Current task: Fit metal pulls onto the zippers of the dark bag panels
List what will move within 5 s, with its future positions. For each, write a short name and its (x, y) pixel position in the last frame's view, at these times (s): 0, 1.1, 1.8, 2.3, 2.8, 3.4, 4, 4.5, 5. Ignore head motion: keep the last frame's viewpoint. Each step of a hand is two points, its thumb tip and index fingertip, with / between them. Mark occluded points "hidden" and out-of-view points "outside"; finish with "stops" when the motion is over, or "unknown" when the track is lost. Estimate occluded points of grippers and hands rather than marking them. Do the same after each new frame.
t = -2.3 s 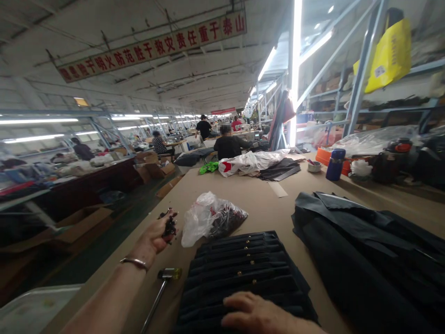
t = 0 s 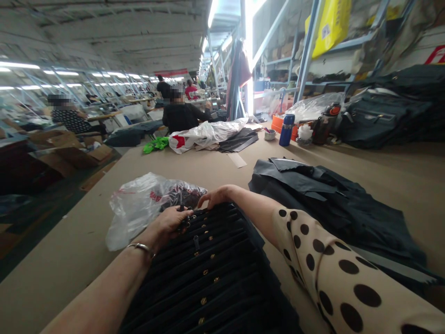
bunch of metal zipper pulls: (184, 215) (192, 208) (193, 209) (194, 207) (196, 208) (195, 208) (196, 208) (195, 208) (187, 210)
metal zipper pull with dark tab: (197, 208) (203, 208) (205, 210) (206, 211) hidden hidden hidden hidden hidden
left hand: (195, 212)/(191, 212) (201, 207)/(198, 211) (200, 210)/(195, 213) (201, 207)/(195, 210) (203, 207)/(198, 211) (203, 207)/(198, 211) (203, 207)/(199, 211) (203, 208)/(198, 211) (193, 210)/(190, 212)
right hand: (210, 212)/(199, 211) (213, 211)/(208, 212) (211, 212)/(205, 212) (215, 210)/(207, 212) (213, 213)/(211, 212) (213, 212)/(205, 213) (212, 215)/(207, 216) (213, 213)/(208, 215) (210, 211)/(206, 212)

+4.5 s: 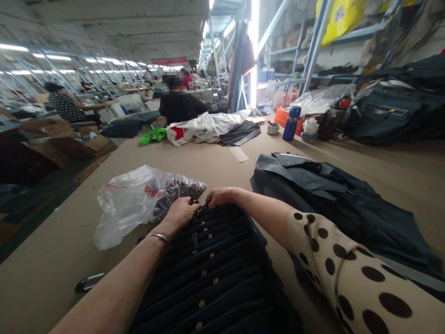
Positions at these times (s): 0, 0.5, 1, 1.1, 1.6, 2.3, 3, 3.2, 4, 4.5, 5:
bunch of metal zipper pulls: (194, 204) (185, 206) (162, 227) (162, 227) (185, 212) (193, 210) (192, 210) (192, 209) (185, 218) (179, 226) (187, 220)
metal zipper pull with dark tab: hidden hidden (189, 232) (185, 216) (196, 210) (202, 209) (202, 211) (202, 210) hidden hidden hidden
metal zipper pull with dark tab: hidden hidden hidden hidden hidden hidden hidden hidden (187, 208) (189, 212) (197, 214)
left hand: (202, 204)/(197, 207) (192, 206)/(189, 209) (177, 217)/(170, 220) (179, 216)/(172, 218) (199, 210)/(194, 212) stops
right hand: (213, 209)/(207, 212) (209, 208)/(205, 208) (194, 235)/(191, 236) (191, 223)/(191, 223) (203, 212)/(202, 215) (212, 210)/(207, 213) (212, 214)/(206, 215) (211, 212)/(206, 213) (186, 214)/(190, 212) (192, 213)/(192, 214) (207, 218)/(202, 220)

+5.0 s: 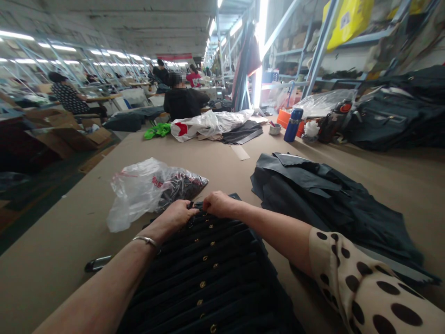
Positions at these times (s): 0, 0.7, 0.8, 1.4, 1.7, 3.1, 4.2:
bunch of metal zipper pulls: (190, 211) (182, 211) (182, 212) (190, 221) (193, 221) (185, 223) (196, 234)
metal zipper pull with dark tab: (200, 206) (196, 207) (190, 206) (201, 211) (204, 212) hidden hidden
metal zipper pull with dark tab: hidden hidden hidden hidden hidden (196, 202) (208, 220)
left hand: (199, 211)/(195, 214) (191, 214)/(186, 218) (193, 215)/(189, 218) (204, 216)/(200, 221) (203, 218)/(197, 223) (201, 218)/(198, 223) (204, 225)/(203, 230)
right hand: (209, 210)/(203, 212) (200, 208)/(197, 208) (193, 209)/(190, 206) (205, 212)/(202, 214) (211, 215)/(207, 216) (199, 198)/(204, 198) (216, 223)/(212, 225)

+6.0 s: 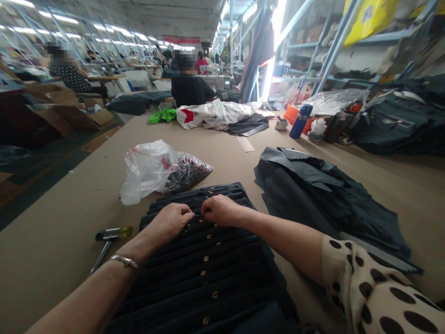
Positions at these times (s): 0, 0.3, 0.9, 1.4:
bunch of metal zipper pulls: (186, 225) (187, 229) (185, 232) (183, 236)
left hand: (195, 216)/(194, 222) (195, 218)/(194, 224) (190, 215)/(189, 219) (200, 210)/(203, 209)
right hand: (207, 217)/(203, 217) (207, 218)/(203, 219) (204, 215)/(201, 216) (193, 220)/(197, 217)

